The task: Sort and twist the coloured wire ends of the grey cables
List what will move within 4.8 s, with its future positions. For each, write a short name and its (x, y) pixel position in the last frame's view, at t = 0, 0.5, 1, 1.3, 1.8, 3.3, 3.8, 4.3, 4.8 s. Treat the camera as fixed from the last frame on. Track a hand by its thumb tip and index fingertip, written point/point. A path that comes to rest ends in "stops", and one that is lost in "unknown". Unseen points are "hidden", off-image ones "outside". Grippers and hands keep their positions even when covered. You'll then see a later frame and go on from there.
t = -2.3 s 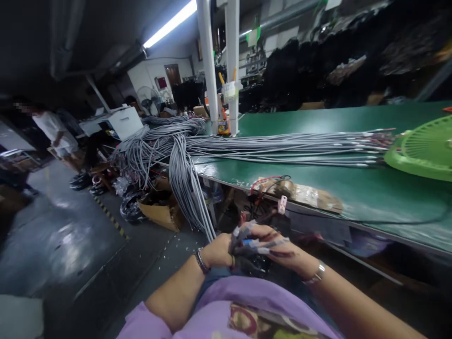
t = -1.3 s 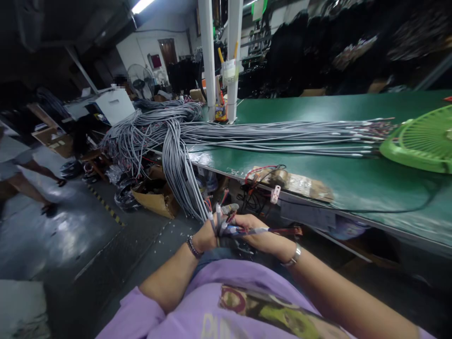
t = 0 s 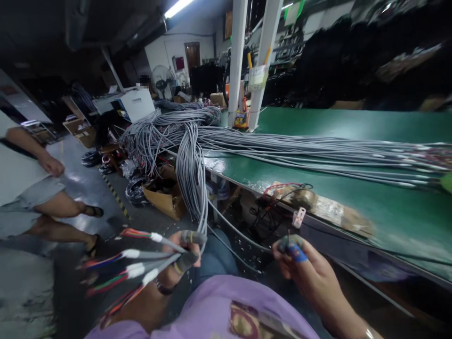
bunch of grey cables with coloured wire ends: (166, 256) (163, 237) (264, 242) (258, 241) (254, 239) (245, 225) (245, 224) (244, 226) (248, 227)
right hand: (286, 244)/(277, 250) (300, 253)/(288, 265) (295, 241)/(285, 251) (299, 242)/(284, 247) (270, 236)/(273, 244) (271, 237)/(270, 243) (269, 246)/(265, 252) (268, 237)/(269, 244) (270, 237)/(268, 239)

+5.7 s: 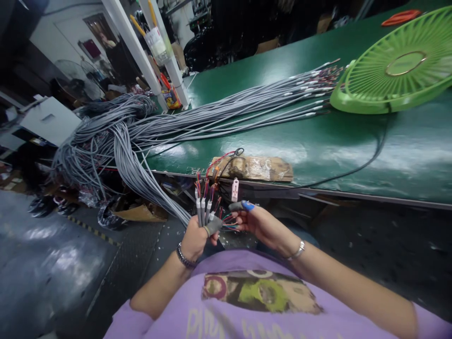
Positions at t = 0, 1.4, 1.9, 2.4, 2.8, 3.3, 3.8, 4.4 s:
bunch of grey cables with coloured wire ends: (205, 216) (214, 203) (207, 209) (210, 207) (214, 209) (207, 214) (209, 208) (210, 210)
left hand: (227, 220)/(217, 230) (234, 214)/(226, 221) (230, 211)/(225, 222) (233, 209)/(228, 225) (236, 211)/(230, 227) (230, 215)/(226, 227) (232, 209)/(227, 221) (232, 213)/(227, 226)
right hand: (239, 200)/(233, 209) (239, 177)/(226, 189) (234, 182)/(225, 191) (234, 179)/(227, 191) (233, 178)/(228, 190) (233, 182)/(226, 192) (233, 182)/(227, 189) (236, 179)/(227, 190)

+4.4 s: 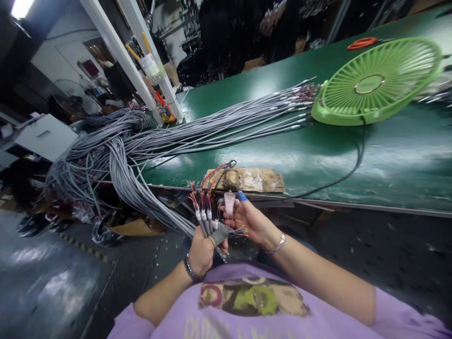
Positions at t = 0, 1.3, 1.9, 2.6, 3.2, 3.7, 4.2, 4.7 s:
right hand: (232, 190)/(223, 202) (231, 191)/(225, 200) (225, 227)/(229, 230) (233, 193)/(226, 205) stops

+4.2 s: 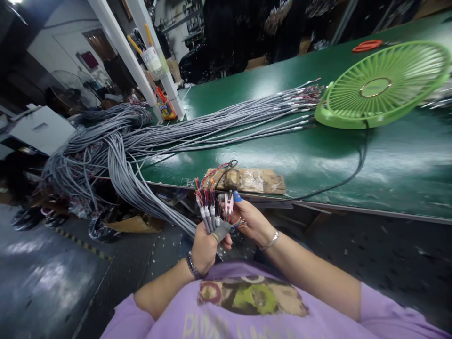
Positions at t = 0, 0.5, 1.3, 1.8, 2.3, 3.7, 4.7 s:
bunch of grey cables with coloured wire ends: (210, 221) (209, 228) (212, 228) (208, 229) (205, 230) (207, 215) (210, 217)
left hand: (231, 220)/(228, 236) (228, 227)/(226, 242) (231, 231)/(226, 241) (227, 230)/(224, 243) (224, 229)/(222, 242) (230, 218)/(227, 230) (232, 220)/(228, 232)

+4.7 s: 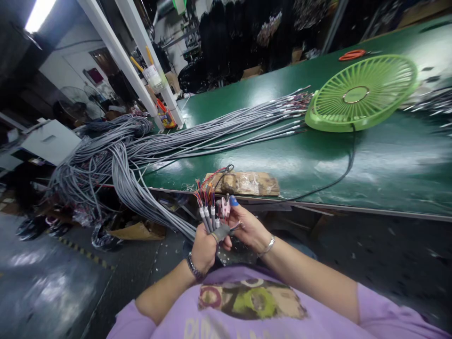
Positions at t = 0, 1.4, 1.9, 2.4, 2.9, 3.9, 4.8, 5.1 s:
bunch of grey cables with coloured wire ends: (210, 220) (207, 221) (208, 222) (205, 228) (214, 233) (197, 229) (195, 229) (203, 232)
left hand: (231, 223)/(229, 235) (229, 222)/(226, 231) (229, 223)/(226, 234) (225, 229)/(222, 241) (234, 238)/(228, 254) (218, 226)/(217, 235) (218, 227)/(216, 234) (222, 232)/(222, 243)

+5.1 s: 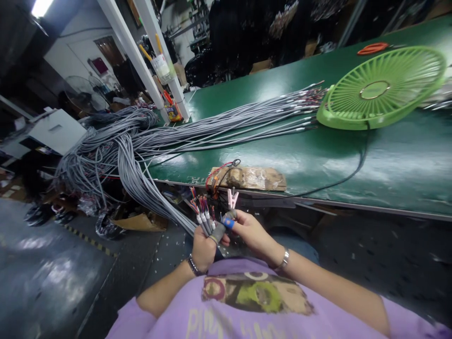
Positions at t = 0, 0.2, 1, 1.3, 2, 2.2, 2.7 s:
bunch of grey cables with coloured wire ends: (206, 224) (203, 222) (202, 223) (204, 223) (206, 222) (202, 219) (212, 209)
left hand: (225, 224)/(224, 235) (223, 221)/(223, 228) (224, 221)/(222, 230) (228, 227)/(221, 235) (228, 223)/(223, 233) (225, 221)/(222, 228) (234, 215)/(231, 223)
right hand: (223, 220)/(228, 224) (224, 219)/(229, 224) (222, 216)/(228, 223) (222, 217)/(225, 222) (223, 221)/(229, 225) (239, 200)/(238, 209) (235, 192)/(221, 204)

